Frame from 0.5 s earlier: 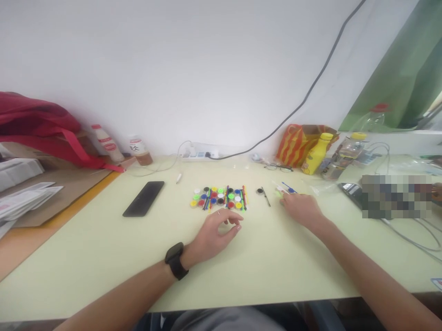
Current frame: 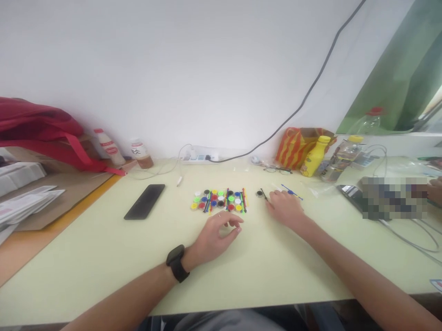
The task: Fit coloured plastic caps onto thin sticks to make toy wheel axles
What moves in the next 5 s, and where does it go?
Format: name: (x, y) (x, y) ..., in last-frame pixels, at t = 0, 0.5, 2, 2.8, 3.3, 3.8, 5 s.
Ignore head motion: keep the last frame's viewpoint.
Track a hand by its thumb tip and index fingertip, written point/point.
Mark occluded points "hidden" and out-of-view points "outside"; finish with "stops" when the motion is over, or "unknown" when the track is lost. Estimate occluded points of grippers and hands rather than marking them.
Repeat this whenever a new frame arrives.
thin black stick: (265, 196) (270, 190) (253, 245) (235, 227) (235, 230) (243, 224) (241, 219)
black plastic cap: (259, 193) (259, 193) (236, 227) (238, 223) (237, 227) (239, 219) (239, 217)
left hand: (239, 229)/(243, 225) (239, 229)/(243, 225) (243, 234)/(239, 230) (242, 230)/(245, 223) (242, 233)/(242, 229) (241, 225)/(238, 218) (240, 224)/(234, 219)
right hand: (270, 203)/(272, 204) (281, 195)/(279, 197) (264, 246)/(263, 247) (249, 224)/(252, 228) (248, 226)/(251, 230) (252, 213)/(249, 212) (249, 217)/(254, 226)

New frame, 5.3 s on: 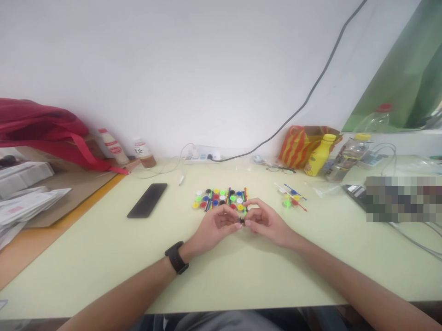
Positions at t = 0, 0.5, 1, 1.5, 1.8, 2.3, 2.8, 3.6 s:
thin black stick: (242, 222) (242, 218) (242, 220) (242, 224) (244, 221) (243, 222) (237, 212) (245, 222)
black plastic cap: (242, 221) (240, 217) (240, 218) (240, 219) (241, 217) (239, 216) (235, 212) (243, 222)
left hand: (242, 227)/(237, 220) (241, 225)/(237, 218) (241, 224)/(237, 218) (241, 225)/(238, 219) (240, 224)/(236, 218) (239, 221)/(236, 215) (233, 211)/(236, 208) (242, 234)/(238, 221)
right hand: (246, 224)/(244, 209) (249, 218)/(246, 206) (247, 221)/(251, 220) (249, 221)/(250, 193) (253, 215)/(258, 233) (248, 220)/(259, 230) (254, 213)/(263, 224) (246, 227)/(251, 229)

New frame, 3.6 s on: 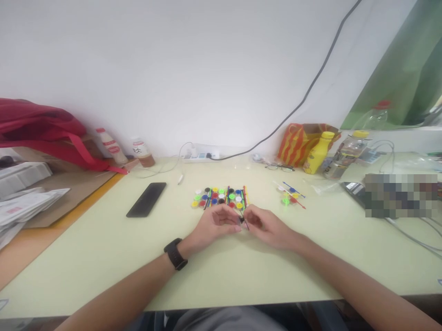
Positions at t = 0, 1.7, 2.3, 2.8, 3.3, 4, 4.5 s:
green cap-and-stick axle: (285, 200) (285, 200) (274, 210) (274, 200) stops
thin black stick: (244, 220) (265, 194) stops
black plastic cap: (242, 220) (265, 195) stops
blue cap-and-stick axle: (292, 190) hidden (266, 191) stops
white cap-and-stick axle: (281, 188) (281, 188) (259, 187) stops
clear plastic bag: (323, 188) (323, 188) (323, 188) (321, 184) (274, 151) (229, 155) (236, 154)
left hand: (241, 232)/(237, 219) (242, 224)/(241, 219) (242, 225)/(241, 222) (242, 225)/(241, 222) (252, 201)/(251, 178) (228, 179)/(227, 173) (217, 177)/(220, 174)

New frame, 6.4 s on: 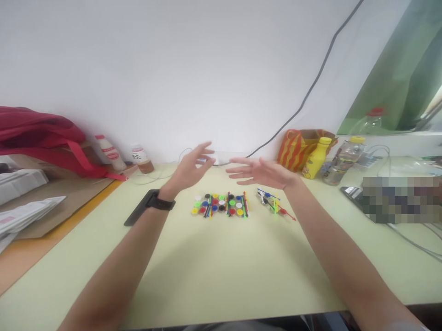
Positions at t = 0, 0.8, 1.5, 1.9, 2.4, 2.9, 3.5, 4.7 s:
blue cap-and-stick axle: (267, 195) (267, 195) (268, 195) (271, 181) (251, 172) hidden hidden hidden
white cap-and-stick axle: (262, 195) (262, 195) (262, 195) (262, 195) (262, 195) (262, 195) (260, 180) (235, 179)
clear plastic bag: (235, 168) (237, 174) (232, 176) (231, 175) (232, 181) (230, 185) stops
left hand: (218, 163)/(215, 144) (234, 193)/(243, 166) (223, 194)/(228, 169) (222, 193)/(230, 170) (228, 197)/(241, 175) (232, 196)/(243, 178) (230, 192)/(241, 178) (230, 188)/(241, 180)
right hand: (257, 157)/(231, 162) (241, 160)/(231, 176) (270, 196)/(274, 193) (275, 186)/(274, 186) (255, 169)/(255, 173) (256, 168)/(256, 171) (261, 171)/(262, 171) (246, 175)/(242, 176)

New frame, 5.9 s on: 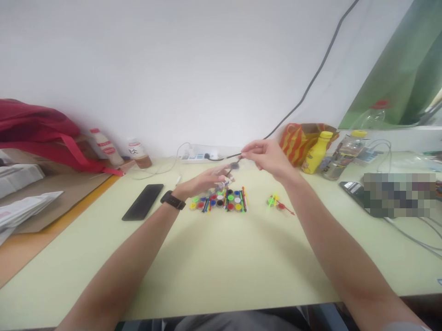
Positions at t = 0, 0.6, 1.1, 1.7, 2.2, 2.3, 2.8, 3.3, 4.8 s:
green cap-and-stick axle: (271, 200) (271, 200) (271, 200) (271, 200) (271, 205) (268, 204) (264, 169) (240, 184) (239, 218)
thin black stick: (234, 165) (226, 189) (227, 196) (238, 227) (242, 219) (241, 219) (240, 219) (241, 216) (248, 219)
black plastic cap: (235, 165) (226, 189) (227, 196) (239, 227) hidden hidden hidden hidden (248, 219)
white cap-and-stick axle: hidden hidden hidden (241, 225) (244, 215) (244, 215) (244, 215) (242, 213) hidden
yellow cap-and-stick axle: (276, 198) (276, 198) (276, 198) (276, 199) (274, 199) (273, 198) (273, 168) (247, 178) (249, 183)
clear plastic bag: (226, 179) (227, 182) (228, 185) (237, 211) (239, 207) (238, 207) (237, 205) (237, 203) (242, 209)
left hand: (228, 179)/(237, 168) (226, 184)/(237, 171) (234, 170)/(239, 164) (247, 190)/(236, 204) (235, 192)/(239, 198) (234, 195)/(240, 199) (235, 198)/(242, 195) (232, 189)/(238, 191) (236, 198)/(236, 201)
right hand: (239, 154)/(244, 155) (259, 164)/(265, 168) (274, 198)/(273, 193) (273, 198)/(271, 195) (268, 201)/(270, 198) (268, 198)/(270, 196) (277, 164)/(277, 165) (254, 178)/(252, 179) (251, 174)/(246, 173)

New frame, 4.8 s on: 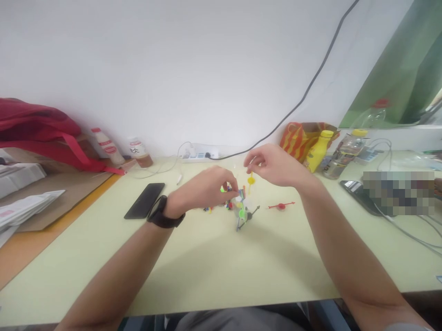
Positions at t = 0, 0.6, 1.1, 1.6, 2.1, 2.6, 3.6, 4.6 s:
yellow cap-and-stick axle: (251, 180) (244, 191) (249, 200) (241, 203) (242, 208) (241, 209) (245, 214) (243, 212)
red cap-and-stick axle: (282, 206) (282, 206) (282, 206) (282, 206) (282, 206) (282, 206) (282, 206) (254, 168)
right hand: (252, 172)/(247, 171) (255, 176)/(246, 181) (254, 190)/(247, 190) (251, 189)/(240, 190) (246, 205)/(240, 204) (248, 208)/(239, 205) (271, 185)/(267, 184) (259, 171)/(256, 171)

